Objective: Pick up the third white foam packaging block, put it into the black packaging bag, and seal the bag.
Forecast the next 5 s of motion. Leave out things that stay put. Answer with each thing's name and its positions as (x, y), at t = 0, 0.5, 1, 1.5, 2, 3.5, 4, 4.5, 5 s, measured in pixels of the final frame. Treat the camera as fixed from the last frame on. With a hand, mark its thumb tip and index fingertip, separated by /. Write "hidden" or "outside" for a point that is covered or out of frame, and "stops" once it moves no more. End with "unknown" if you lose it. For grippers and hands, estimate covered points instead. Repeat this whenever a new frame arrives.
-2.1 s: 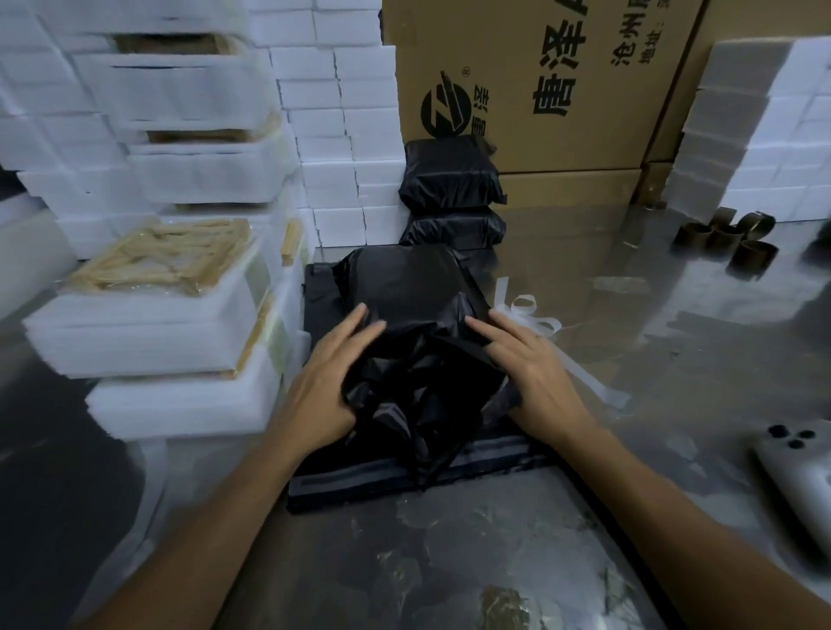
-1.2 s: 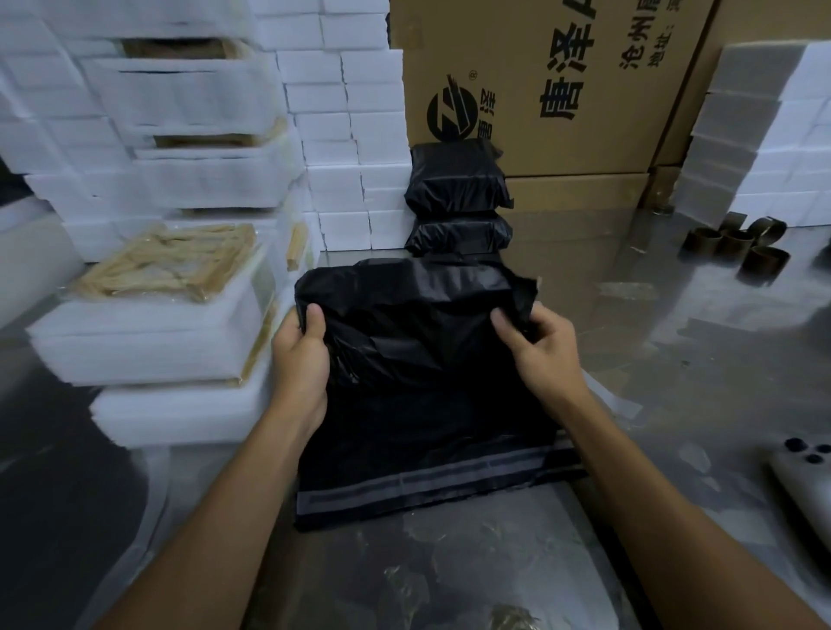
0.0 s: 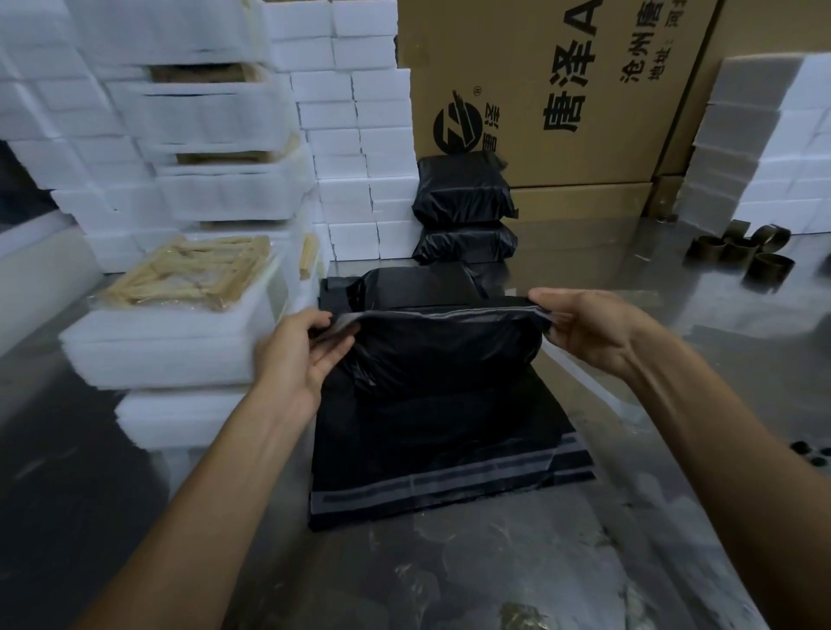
black packaging bag: (439, 333) (425, 328) (423, 326) (438, 326) (439, 326) (431, 323) (435, 325) (442, 323) (441, 331)
adhesive liner strip: (441, 313) (419, 347) (396, 330) (431, 292) (400, 298) (467, 263) (564, 246) hidden hidden
left hand: (329, 325)/(329, 317) (332, 336)/(322, 347) (329, 315)/(324, 317) (346, 305)/(336, 293) (343, 332)/(329, 319) (323, 319)/(311, 304) (319, 322)/(308, 307) (328, 319)/(315, 303) (410, 377)/(385, 326)
right hand: (528, 302)/(521, 297) (501, 288)/(500, 289) (412, 362)/(412, 328) (528, 294)/(510, 290) (516, 287)/(515, 287) (496, 251)/(482, 239) (591, 247)/(566, 236) (557, 331)/(545, 302) (513, 383)/(499, 333)

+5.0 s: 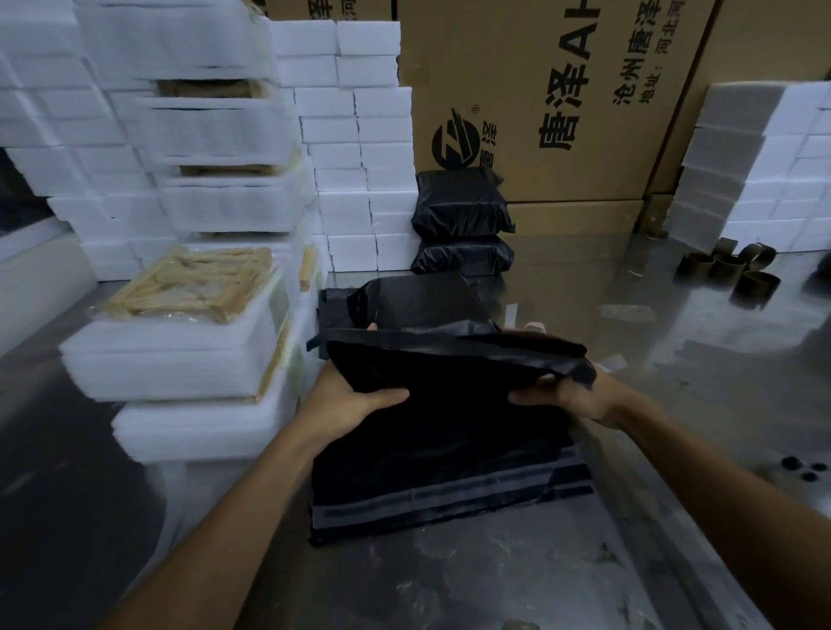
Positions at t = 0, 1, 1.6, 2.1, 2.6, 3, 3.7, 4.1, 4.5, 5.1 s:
black packaging bag: (441, 344) (427, 346) (423, 342) (430, 335) (434, 343) (434, 338) (432, 335) stops
left hand: (411, 390)/(386, 339) (324, 307)/(330, 334) (317, 306)/(328, 331) (354, 339)/(354, 355) (417, 296)/(423, 290) (429, 282)/(421, 283) (423, 265)/(417, 268) (392, 245)/(407, 257) (356, 263)/(379, 277) (355, 307)/(352, 314)
right hand: (512, 397)/(498, 347) (514, 292)/(497, 300) (503, 288)/(516, 324) (485, 316)/(506, 340) (439, 292)/(430, 288) (430, 284)/(430, 273) (443, 267)/(448, 266) (464, 274)/(452, 268) (488, 300)/(469, 295) (477, 308)/(475, 297)

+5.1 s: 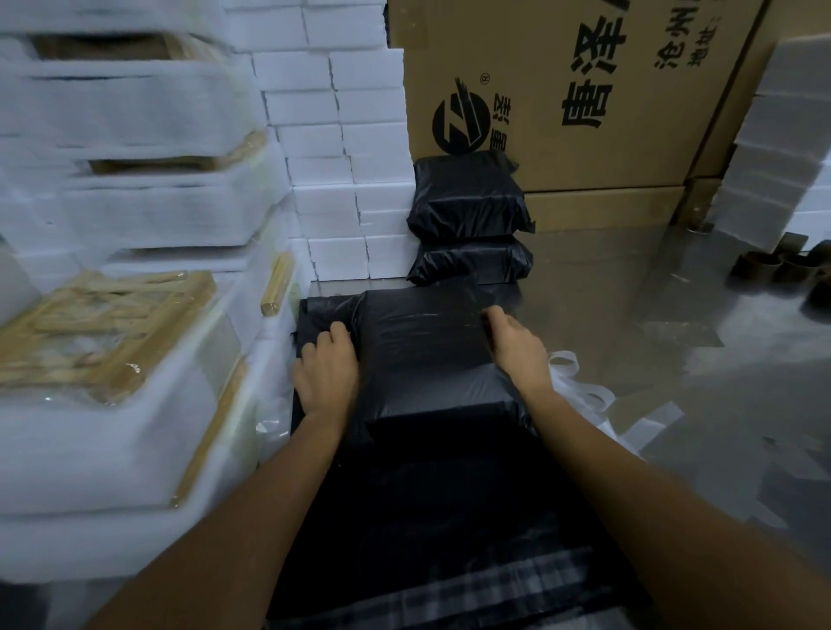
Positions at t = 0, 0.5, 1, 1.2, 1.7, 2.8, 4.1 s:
black packaging bag: (428, 364) (428, 371) (422, 384) (423, 395) (421, 412) (536, 164) (461, 137)
left hand: (336, 335)/(334, 342) (339, 352)/(339, 347) (338, 366)/(352, 381) (342, 390)/(346, 420) (347, 406)/(357, 407) (404, 432)/(383, 389) (410, 424)/(387, 388)
right hand: (490, 332)/(487, 317) (504, 360)/(498, 325) (492, 350)/(490, 346) (511, 423)/(504, 363) (475, 370)/(494, 394) (558, 173)/(610, 228) (466, 372)/(472, 360)

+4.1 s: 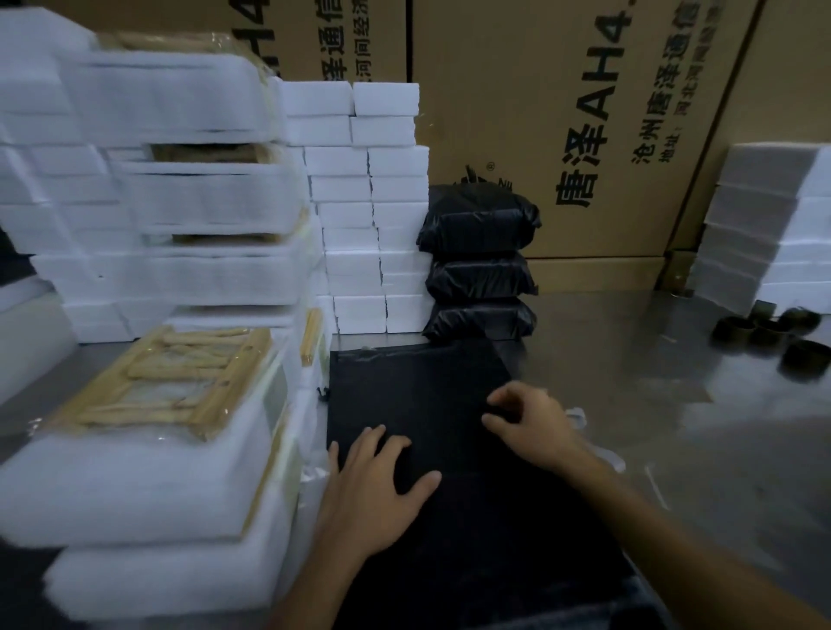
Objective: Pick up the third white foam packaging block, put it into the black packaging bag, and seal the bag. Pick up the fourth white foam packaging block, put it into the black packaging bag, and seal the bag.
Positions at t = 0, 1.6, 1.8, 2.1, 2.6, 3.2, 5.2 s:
black packaging bag: (454, 468) (454, 468) (454, 468) (454, 468) (454, 468) (454, 468) (449, 423)
white foam block with wooden frame: (149, 435) hidden (192, 406) (345, 398) (449, 442) (446, 446) outside
right hand: (483, 422)/(489, 411) (490, 447)/(496, 440) (491, 447)/(496, 440) (493, 450)/(498, 446) (530, 411)/(510, 429) (465, 399)/(467, 426) outside

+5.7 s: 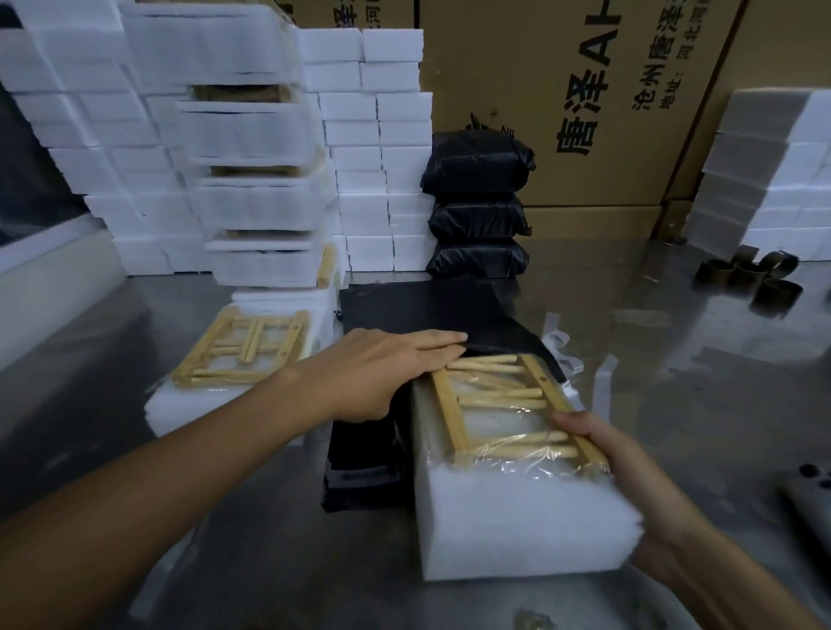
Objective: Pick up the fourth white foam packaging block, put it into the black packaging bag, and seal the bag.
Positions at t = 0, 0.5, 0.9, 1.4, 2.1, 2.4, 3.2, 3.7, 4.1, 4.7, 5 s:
black packaging bag: (441, 322) (433, 312) (461, 315) (447, 313) (439, 333) (443, 335) (445, 325) (448, 326) (435, 336) (440, 346) (442, 345)
white foam block with wooden frame: (517, 465) (488, 455) (495, 455) (496, 458) (476, 431) (473, 407) (471, 387) hidden hidden hidden hidden
left hand: (375, 375)/(469, 339) (379, 388)/(448, 323) (411, 369)/(458, 318) (444, 356)/(495, 347) (425, 521)/(393, 416) (424, 443)/(379, 432) (453, 409)/(440, 323) (451, 371)/(430, 321) (384, 388)/(380, 362) (386, 396)/(387, 396) (398, 397)/(387, 389)
right hand: (546, 433)/(546, 454) (507, 404)/(487, 356) (519, 401)/(490, 360) (522, 402)/(495, 367) (533, 472)/(501, 386) (510, 447)/(515, 401) (492, 349)/(471, 328) (481, 373)/(485, 342) (459, 378)/(483, 346) (507, 387)/(503, 386) (517, 411)/(504, 407)

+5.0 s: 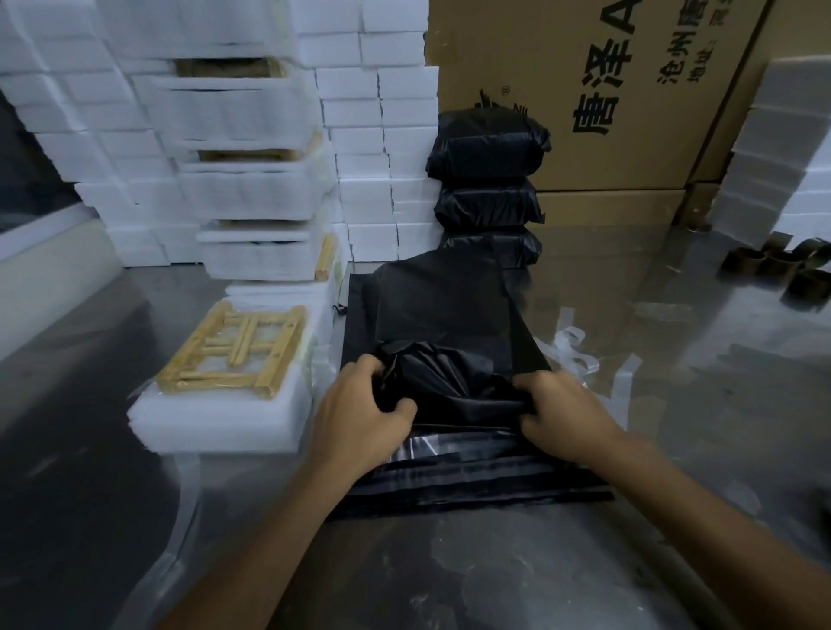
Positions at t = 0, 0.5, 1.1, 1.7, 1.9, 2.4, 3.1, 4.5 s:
black packaging bag: (448, 344) (443, 362) (441, 348) (440, 354) (443, 366) (450, 375) (444, 379) (439, 370)
left hand: (400, 401)/(387, 393) (424, 344)/(379, 315) (439, 372)/(380, 318) (397, 362)/(374, 368) (392, 370)/(370, 377) (414, 268)/(393, 249) (418, 283)/(406, 285) (413, 388)/(369, 367)
right hand: (529, 416)/(514, 411) (481, 361)/(491, 317) (457, 360)/(480, 352) (479, 358)/(491, 375) (498, 337)/(525, 381) (471, 284)/(479, 265) (441, 281)/(450, 281) (463, 391)/(497, 333)

